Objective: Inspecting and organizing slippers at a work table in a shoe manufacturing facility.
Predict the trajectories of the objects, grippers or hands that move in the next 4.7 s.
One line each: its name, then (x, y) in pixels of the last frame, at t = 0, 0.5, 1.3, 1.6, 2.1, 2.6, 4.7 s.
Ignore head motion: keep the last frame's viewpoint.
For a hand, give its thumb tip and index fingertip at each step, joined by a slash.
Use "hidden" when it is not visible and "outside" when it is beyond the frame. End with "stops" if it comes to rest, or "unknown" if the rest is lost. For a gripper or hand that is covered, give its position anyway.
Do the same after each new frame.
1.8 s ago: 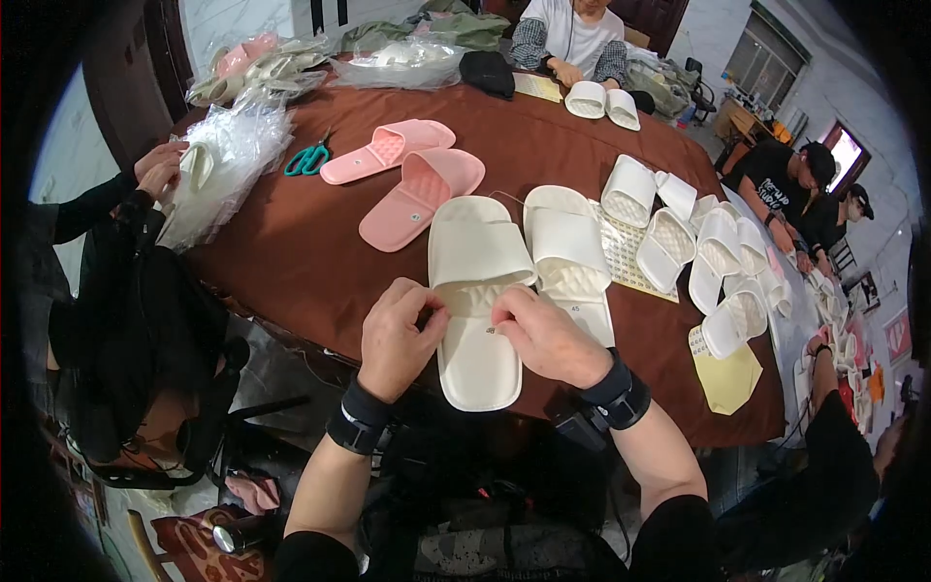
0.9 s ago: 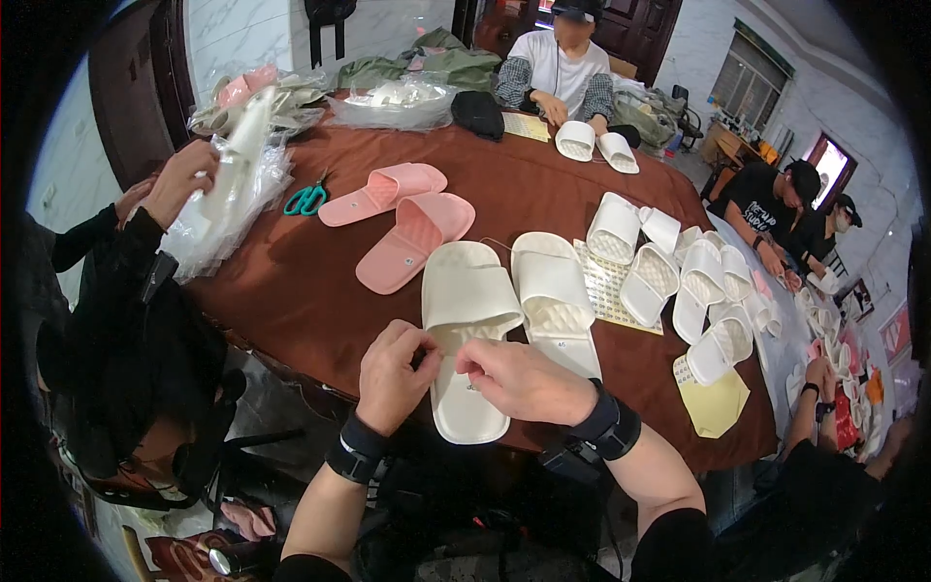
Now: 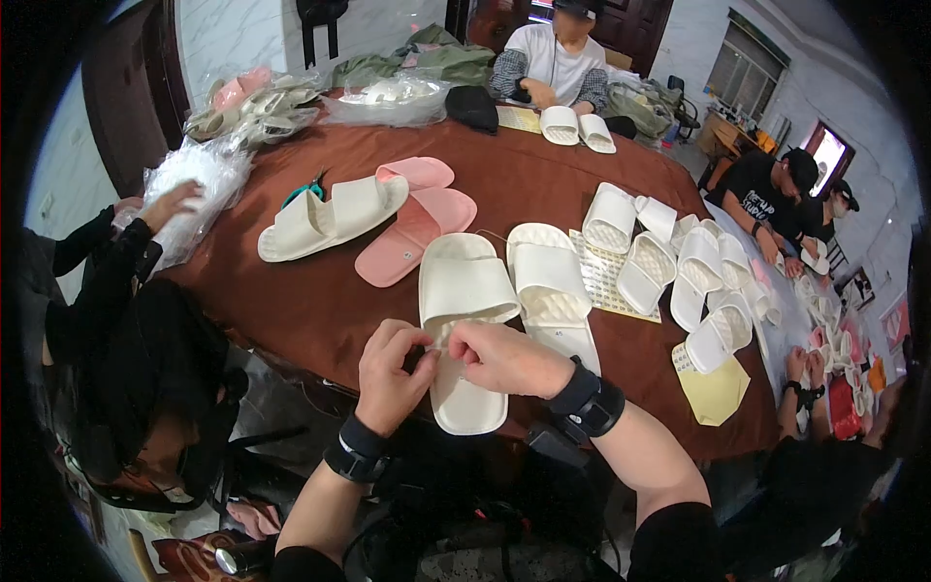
white slide slipper: (465, 329) (470, 320) (468, 317) (466, 318) (466, 321) (448, 353) (704, 257)
white slide slipper: (550, 294) (550, 294) (550, 294) (550, 294) (550, 294) (550, 300) (694, 304)
left hand: (429, 356)/(425, 342) (442, 389)/(451, 373) (437, 394)/(454, 379) (451, 391)/(467, 363) (468, 391)/(473, 364) (433, 372)/(436, 354) unknown
right hand: (469, 361)/(459, 350) (467, 354)/(459, 344) (468, 355)/(460, 346) (469, 355)/(464, 343) (482, 352)/(473, 341) (543, 323)/(537, 313) (716, 282)/(714, 272)

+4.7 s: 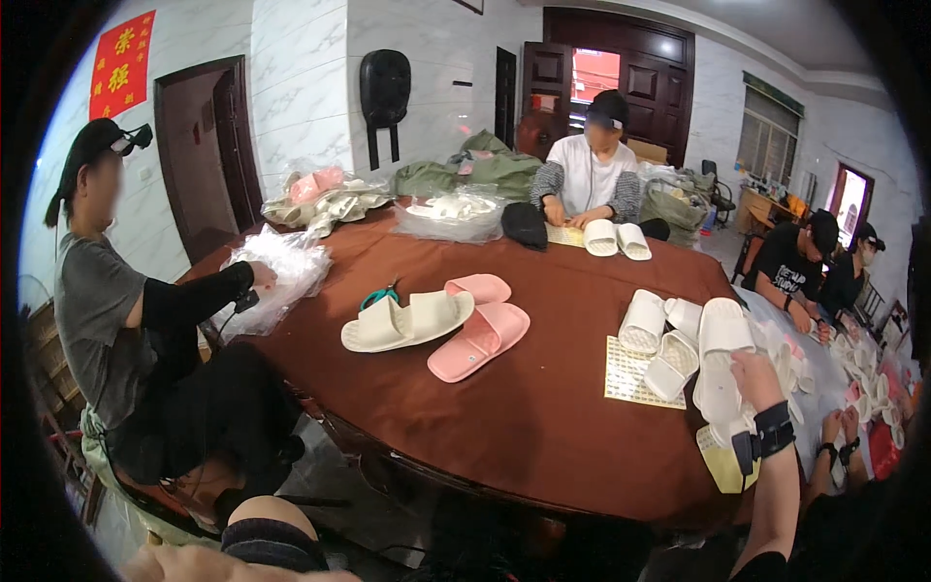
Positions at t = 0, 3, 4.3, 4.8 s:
white slide slipper: (724, 346) (734, 373) stops
cream slide slipper: (380, 326) (380, 326) (395, 318) (513, 382)
cream slide slipper: (435, 314) (435, 314) (446, 309) (573, 397)
right hand: (738, 366)/(736, 358) (639, 475)/(632, 449) (611, 476)/(602, 452) (592, 413)/(582, 395)

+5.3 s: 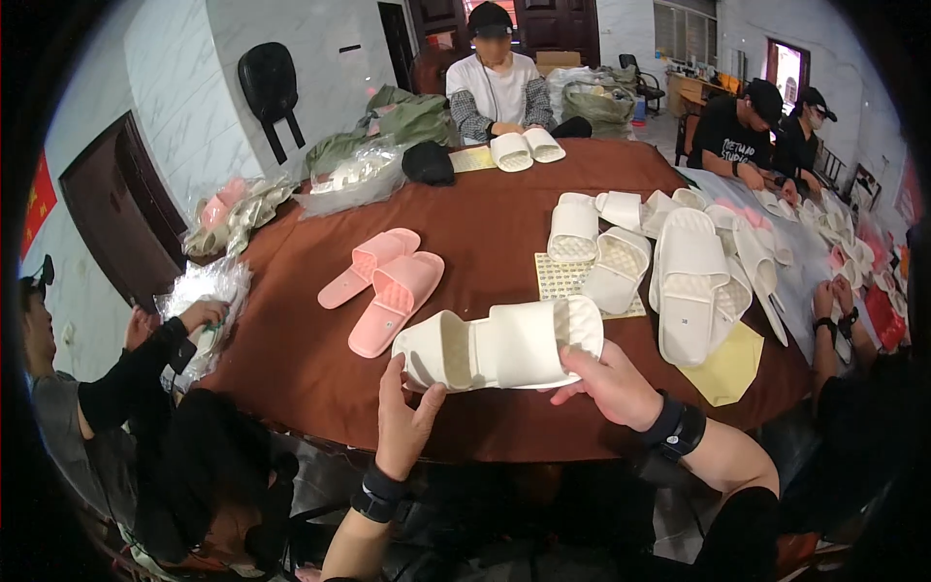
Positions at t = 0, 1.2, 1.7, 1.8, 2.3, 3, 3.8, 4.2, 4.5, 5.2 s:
cream slide slipper: (529, 343) (533, 363) stops
left hand: (442, 386)/(405, 354) (491, 436)/(505, 409) (533, 446)/(541, 415) stops
right hand: (568, 345)/(544, 343) (552, 328)/(542, 320) (547, 374)/(534, 363) (548, 373)/(532, 364) (545, 375)/(529, 366) (548, 372)/(529, 361) (546, 373)/(528, 359) (544, 374)/(528, 362) (542, 372)/(526, 360) (542, 370)/(534, 361)

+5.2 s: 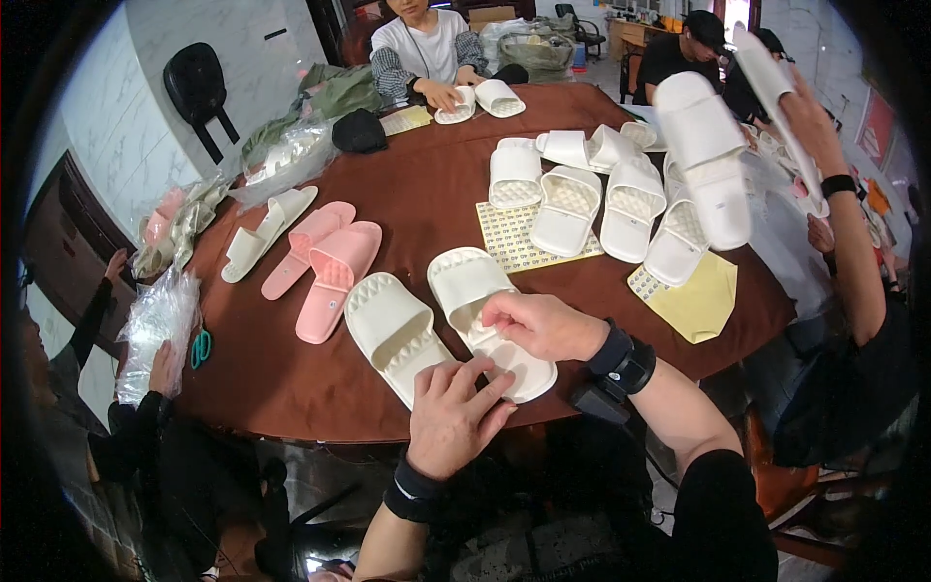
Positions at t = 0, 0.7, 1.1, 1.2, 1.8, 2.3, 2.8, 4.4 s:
cream slide slipper: (489, 323) (492, 322) (492, 322) (492, 323) (492, 324) (492, 324) (494, 322) (545, 221)
right hand: (500, 328)/(490, 319) (523, 340)/(515, 328) (520, 338)/(512, 329) (520, 336)/(512, 330) (522, 334)/(509, 327) (520, 332)/(508, 324) (528, 340)/(512, 326) (569, 191)/(578, 180)

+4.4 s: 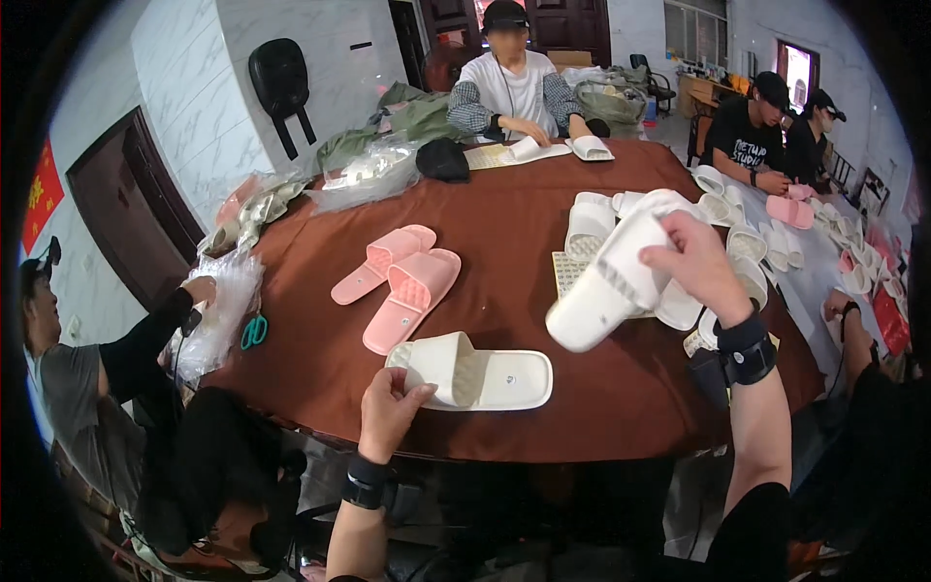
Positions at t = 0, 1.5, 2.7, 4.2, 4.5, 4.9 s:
cream slide slipper: (465, 374) (478, 358) (461, 289) (643, 155) (699, 225) (699, 225)
cream slide slipper: (618, 276) (541, 350) (629, 274) (709, 201) (721, 234) (721, 234)
left hand: (431, 386)/(408, 378) (439, 400)/(434, 376) (455, 354)/(415, 300) (445, 359)/(429, 316) (443, 360)/(432, 318) (389, 260)/(425, 232)
right hand: (644, 252)/(652, 242) (558, 335)/(566, 350) (716, 268)/(695, 253) (742, 223)/(727, 217) (733, 234)/(721, 228) (579, 353)/(567, 316)

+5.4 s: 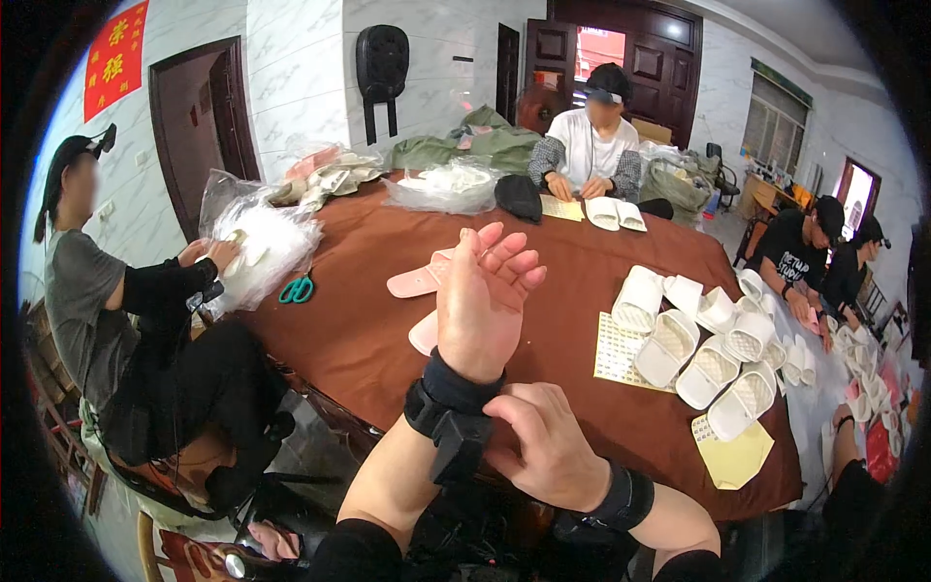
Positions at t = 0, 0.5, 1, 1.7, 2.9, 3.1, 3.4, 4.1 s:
left hand: (466, 229)/(497, 231) (518, 227)/(530, 230) (547, 255)/(548, 262) (549, 269)/(560, 276) (617, 474)/(625, 437) (611, 471)/(622, 441) (603, 453)/(615, 426) (600, 472)/(603, 440)
right hand: (482, 451)/(489, 404) (494, 415)/(522, 366) (526, 368)/(557, 343) (524, 400)/(528, 363) (660, 276)/(660, 274) (650, 283)/(649, 279) (628, 288)/(630, 299) (618, 292)/(623, 302)

